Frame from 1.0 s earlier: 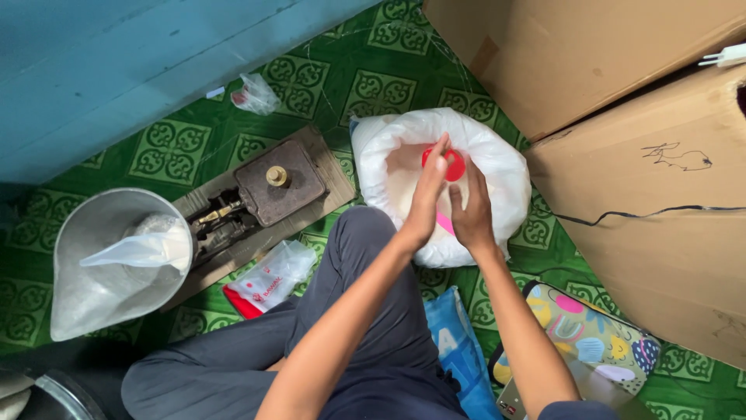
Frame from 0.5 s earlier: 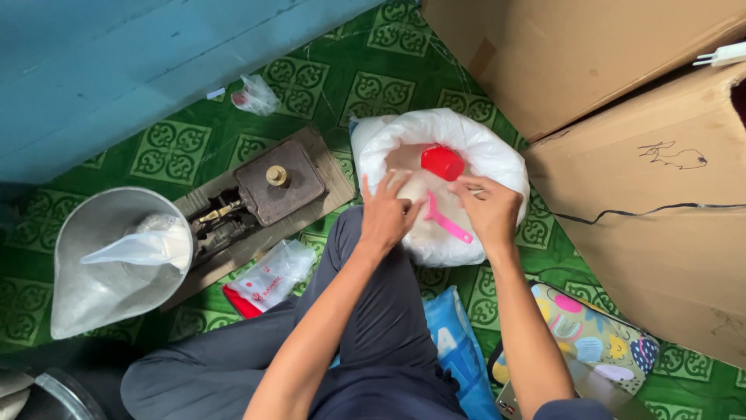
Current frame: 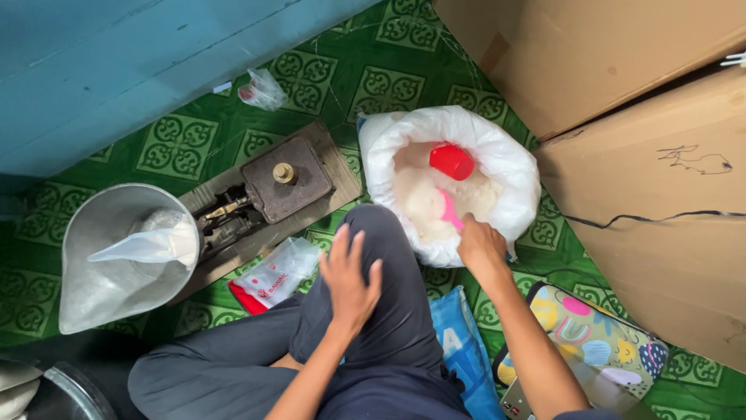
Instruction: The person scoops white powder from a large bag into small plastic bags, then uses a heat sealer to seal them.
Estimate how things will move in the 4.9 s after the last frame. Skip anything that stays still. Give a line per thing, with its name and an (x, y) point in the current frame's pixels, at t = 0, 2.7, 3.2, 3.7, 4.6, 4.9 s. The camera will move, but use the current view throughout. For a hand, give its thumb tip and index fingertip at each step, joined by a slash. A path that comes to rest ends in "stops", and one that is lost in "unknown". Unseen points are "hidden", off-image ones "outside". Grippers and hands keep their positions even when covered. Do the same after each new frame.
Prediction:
pink plastic spoon: (451, 213) (428, 194) (284, 221) (194, 264) (155, 282) (124, 282)
small clear plastic bag of white powder: (152, 244) (152, 244) (152, 244) (152, 244) (148, 250) (140, 255)
right hand: (465, 240)/(466, 222) (459, 215)/(462, 200) (331, 224)/(332, 200) (241, 262)/(241, 237) (198, 281)/(205, 258) (167, 276)/(174, 254)

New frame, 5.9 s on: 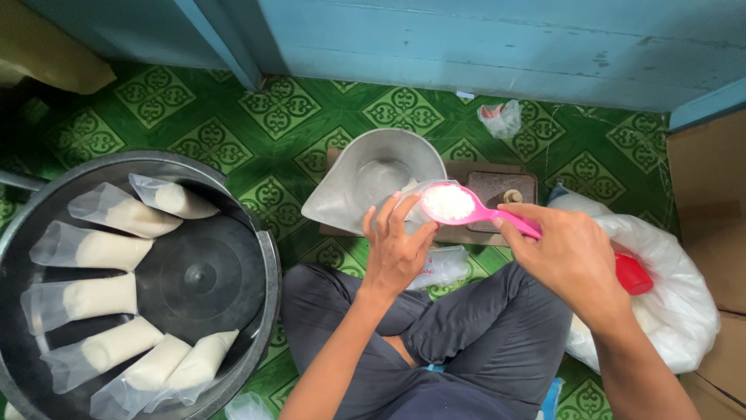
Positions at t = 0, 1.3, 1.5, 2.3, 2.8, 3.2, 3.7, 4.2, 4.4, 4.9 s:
pink plastic spoon: (478, 211) (461, 207) (467, 207) (612, 245) (706, 313) (650, 336) (594, 297) (626, 319) (623, 321) (629, 325)
small clear plastic bag of white powder: (416, 202) (414, 208) (414, 206) (450, 207) (457, 206) stops
left hand: (430, 226)/(433, 232) (441, 226)/(433, 227) (427, 218)/(423, 219) (439, 193)/(432, 200) (446, 205)/(431, 201) (423, 201)/(401, 203) (433, 212)/(436, 196) (395, 228)/(390, 221) (412, 230)/(395, 223) (430, 240)/(410, 238)
right hand: (500, 222)/(505, 212) (476, 223)/(479, 214) (486, 225)/(490, 211) (636, 273)/(648, 252) (717, 342)/(726, 329) (646, 360)/(653, 349) (577, 319)/(587, 308) (627, 342)/(630, 335) (634, 349)/(631, 343) (640, 348)/(635, 341)

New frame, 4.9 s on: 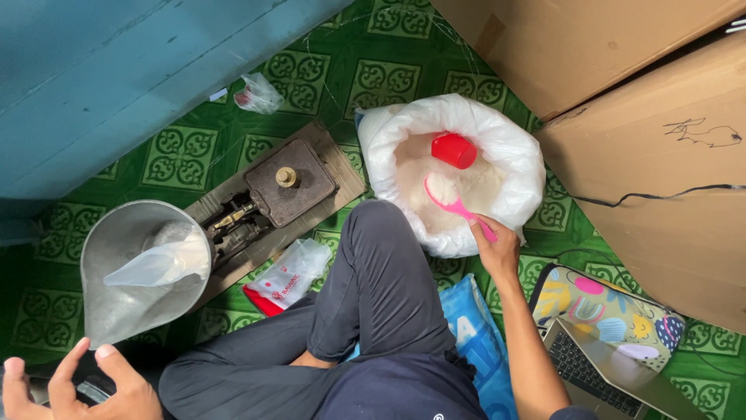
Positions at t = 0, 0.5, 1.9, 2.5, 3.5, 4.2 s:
pink plastic spoon: (457, 207) (470, 201) (209, 291) (121, 310) (82, 312) (92, 303)
small clear plastic bag of white powder: (161, 262) (161, 262) (151, 274) (170, 256) (161, 263) (150, 270)
left hand: (100, 344)/(91, 351) (99, 353)/(91, 353) (90, 304)/(133, 287) (128, 284)/(145, 250) (138, 296)/(137, 244) (122, 302)/(95, 261)
right hand: (473, 222)/(473, 215) (481, 223)/(485, 213) (281, 270)/(279, 242) (196, 281)/(196, 257) (160, 277)/(167, 256) (173, 273)/(167, 264)

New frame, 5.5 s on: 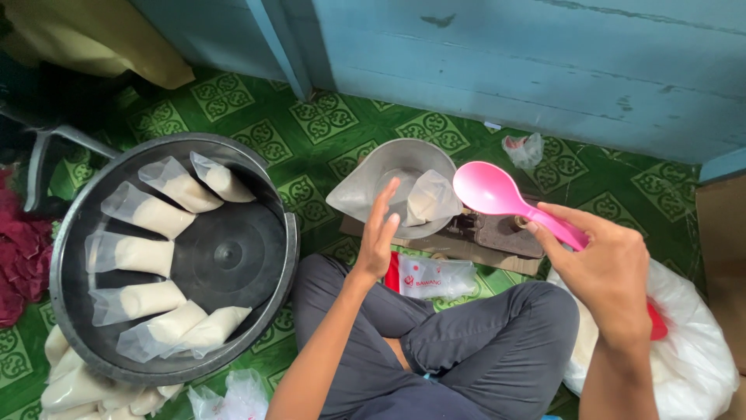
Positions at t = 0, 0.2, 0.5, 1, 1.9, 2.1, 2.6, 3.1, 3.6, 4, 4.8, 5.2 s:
pink plastic spoon: (515, 205) (513, 217) (577, 246) (636, 370) (623, 356) (623, 356) (623, 356) (623, 356) (623, 356) (623, 356) hidden hidden
small clear plastic bag of white powder: (430, 197) (430, 197) (430, 197) (430, 197) (430, 197) (430, 197) (436, 190) (451, 186) (450, 193) (452, 191) (425, 186) (441, 199)
left hand: (396, 215)/(396, 182) (389, 253)/(395, 226) (428, 320)/(435, 310) (472, 316)/(480, 307) (421, 234)/(431, 221) (436, 206)/(435, 192) (446, 199)/(438, 195) (450, 194)/(440, 189) (441, 199)/(434, 185) (448, 201)/(437, 191) (413, 232)/(375, 146) (449, 240)/(409, 176)
right hand: (532, 227)/(544, 207) (531, 240)/(540, 219) (580, 276)/(590, 261) (636, 396)/(629, 378) (496, 217)/(500, 199) (461, 185)/(461, 171) (450, 184)/(451, 174) (457, 181)/(454, 175) (461, 183)/(458, 177) (462, 183)/(459, 178) (452, 164)/(451, 156) (465, 143)/(465, 152)

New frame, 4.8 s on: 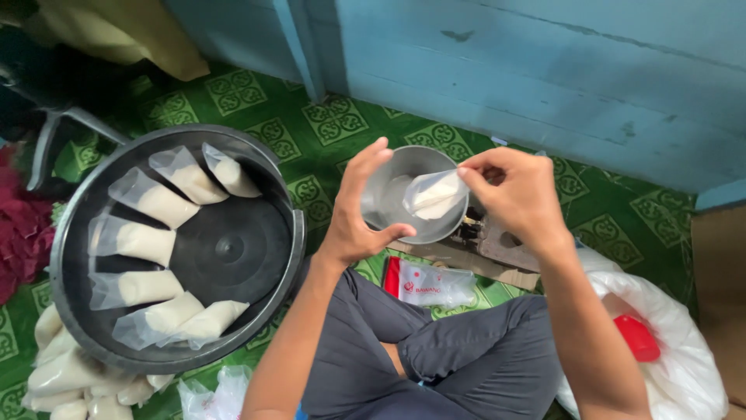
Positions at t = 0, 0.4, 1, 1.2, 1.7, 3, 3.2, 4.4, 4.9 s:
small clear plastic bag of white powder: (435, 195) (451, 208) (421, 217) (377, 243) (226, 341) (205, 358) (241, 322) (455, 196) (469, 204)
left hand: (424, 237)/(393, 153) (456, 248)/(422, 184) (418, 261)/(407, 214) (393, 291)/(372, 241) (264, 381)/(227, 329) (242, 379)/(212, 338) (276, 348)/(248, 302) (446, 205)/(446, 199) (471, 224)/(465, 216)
right hand: (464, 175)/(463, 167) (483, 155)/(482, 163) (460, 167)/(460, 176) (401, 198)/(402, 210) (195, 315)/(204, 316) (171, 362)/(183, 361) (225, 319)/(232, 320) (480, 172)/(478, 165) (494, 194)/(493, 186)

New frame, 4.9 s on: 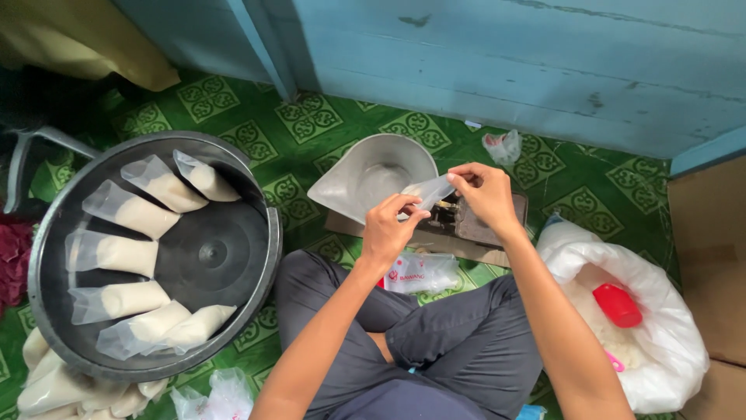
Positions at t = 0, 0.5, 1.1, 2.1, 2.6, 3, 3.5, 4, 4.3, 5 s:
left hand: (429, 212)/(421, 204) (437, 218)/(418, 192) (419, 190)/(420, 176) (438, 197)/(422, 152) (435, 209)/(425, 148) (430, 200)/(407, 154) (436, 202)/(406, 150) (446, 201)/(413, 147) (437, 195)/(405, 153) (426, 191)/(404, 151)
right hand: (451, 180)/(450, 172) (456, 190)/(454, 175) (464, 192)/(460, 176) (450, 197)/(447, 189) (433, 207)/(435, 207) (448, 192)/(457, 194) (446, 189)/(446, 187) (447, 187)/(450, 190) (441, 194)/(447, 195) (429, 200)/(431, 199)

